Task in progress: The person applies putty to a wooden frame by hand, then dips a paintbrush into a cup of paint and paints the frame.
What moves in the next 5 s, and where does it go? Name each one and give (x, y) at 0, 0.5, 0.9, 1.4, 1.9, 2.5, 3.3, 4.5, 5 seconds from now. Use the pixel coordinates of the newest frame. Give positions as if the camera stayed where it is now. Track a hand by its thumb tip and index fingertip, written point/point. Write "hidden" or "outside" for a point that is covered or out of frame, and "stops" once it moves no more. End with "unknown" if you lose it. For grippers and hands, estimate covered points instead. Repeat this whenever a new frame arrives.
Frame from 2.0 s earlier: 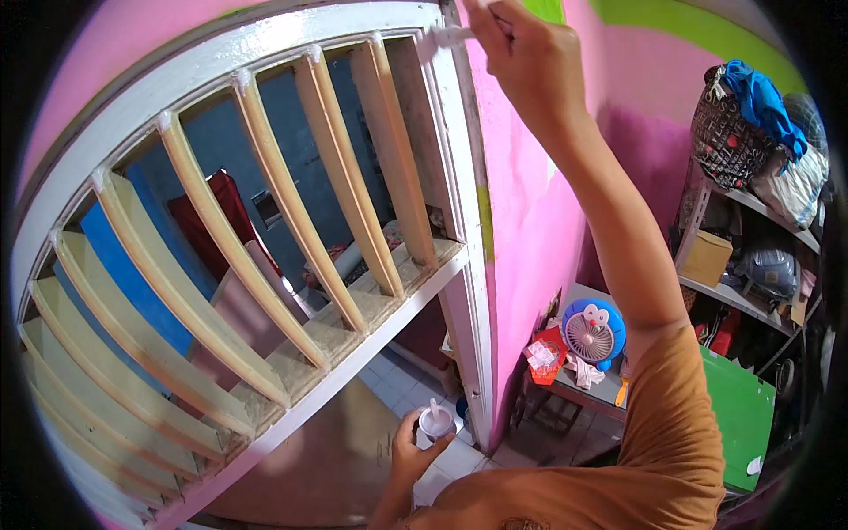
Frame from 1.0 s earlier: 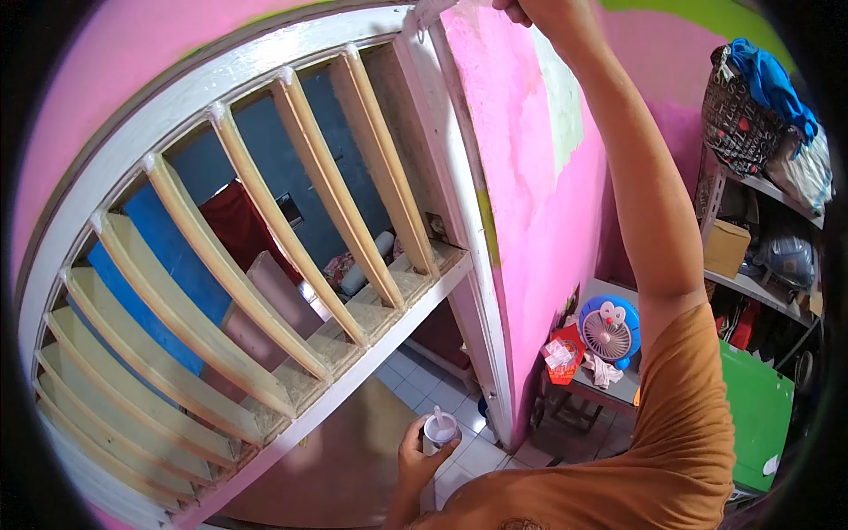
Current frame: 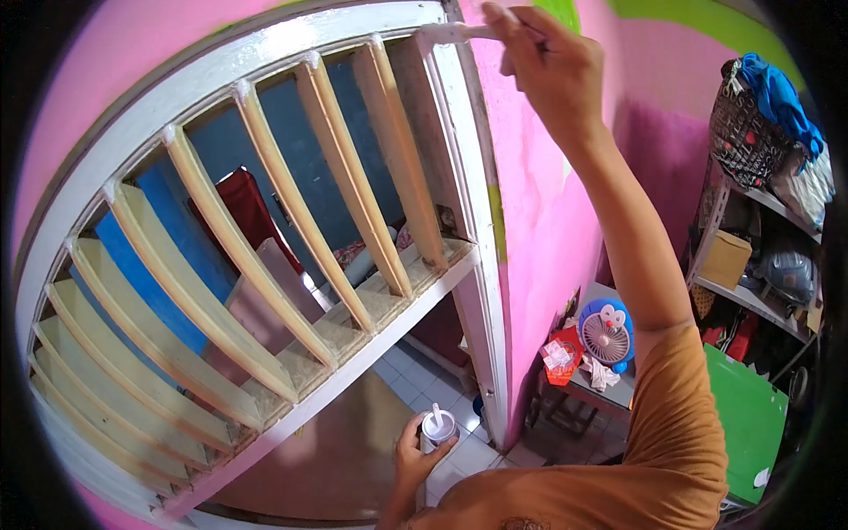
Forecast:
paintbrush with white paint: (474, 32) (536, 157) (531, 239) (469, 208) (442, 151) (438, 187) (412, 89) (408, 91) (404, 62)
right hand: (495, 12)/(494, 19) (600, 187)/(578, 172) (565, 257)/(566, 239) (494, 217)/(491, 206) (469, 169)/(472, 159) (461, 199)/(462, 190) (430, 70)/(442, 61) (445, 74)/(449, 75) (432, 66)/(437, 61)

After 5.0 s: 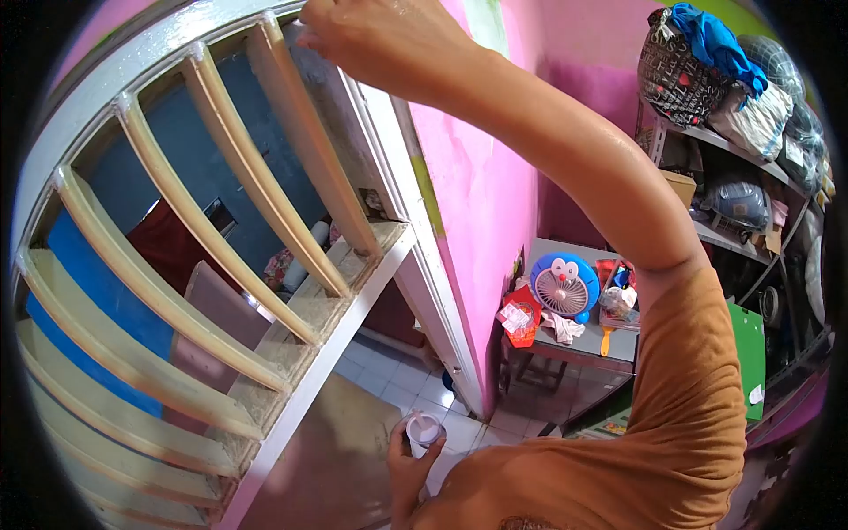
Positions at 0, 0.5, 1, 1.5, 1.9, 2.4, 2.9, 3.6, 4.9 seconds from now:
paintbrush with white paint: (301, 34) (297, 41) (313, 48) (312, 29) (338, 43) (334, 28) (360, 22) (353, 35) (344, 46)
right hand: (333, 33)/(338, 27) (325, 48)/(332, 40) (334, 44)/(368, 36) (337, 30)/(369, 19) (350, 47)/(364, 53) (338, 37)/(350, 43) (363, 34)/(365, 42) (365, 44)/(359, 49) (368, 72)/(359, 61)

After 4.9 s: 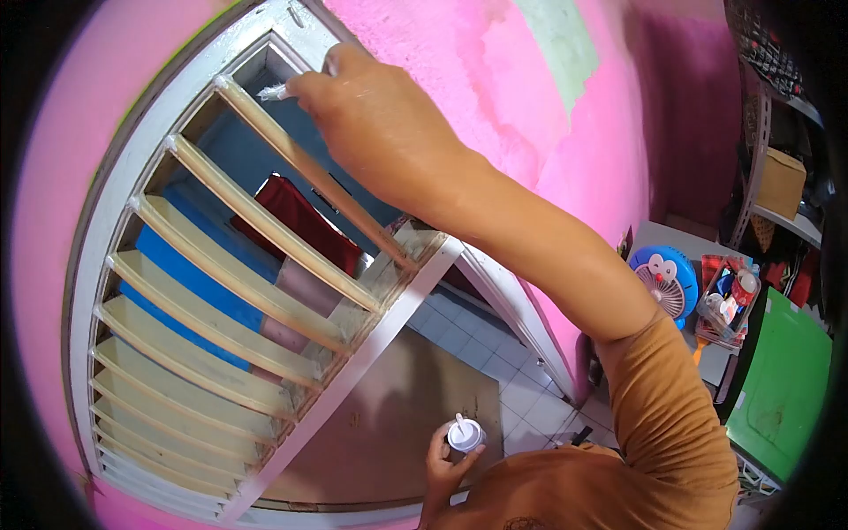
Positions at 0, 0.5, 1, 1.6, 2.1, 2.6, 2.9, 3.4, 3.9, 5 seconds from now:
paintbrush with white paint: (280, 91) (269, 69) (268, 80) (259, 70) (248, 69) (274, 47) (275, 100) (261, 99) (233, 90) (261, 92)
right hand: (315, 107)/(309, 95) (296, 106)/(296, 89) (299, 107)/(295, 97) (287, 96)/(274, 77) (281, 99)/(279, 79) (314, 74)/(304, 56) (299, 121)/(313, 112) (273, 96)/(290, 88) (253, 86)/(264, 80) (306, 108)/(315, 100)

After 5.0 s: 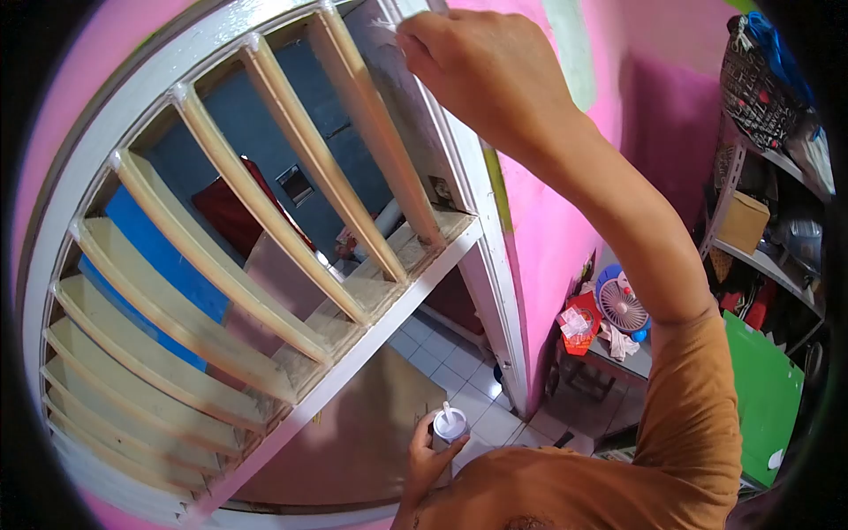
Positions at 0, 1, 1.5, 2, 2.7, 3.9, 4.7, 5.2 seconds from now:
paintbrush with white paint: (388, 28) (422, 142) (428, 151) (450, 205) (465, 213) (453, 199) (453, 230) (456, 214)
right hand: (431, 59)/(437, 56) (458, 174)/(462, 165) (466, 181)/(455, 165) (486, 226)/(477, 213) (498, 235)/(485, 219) (483, 227)/(469, 207) (490, 263)/(475, 243) (490, 247)/(475, 229)

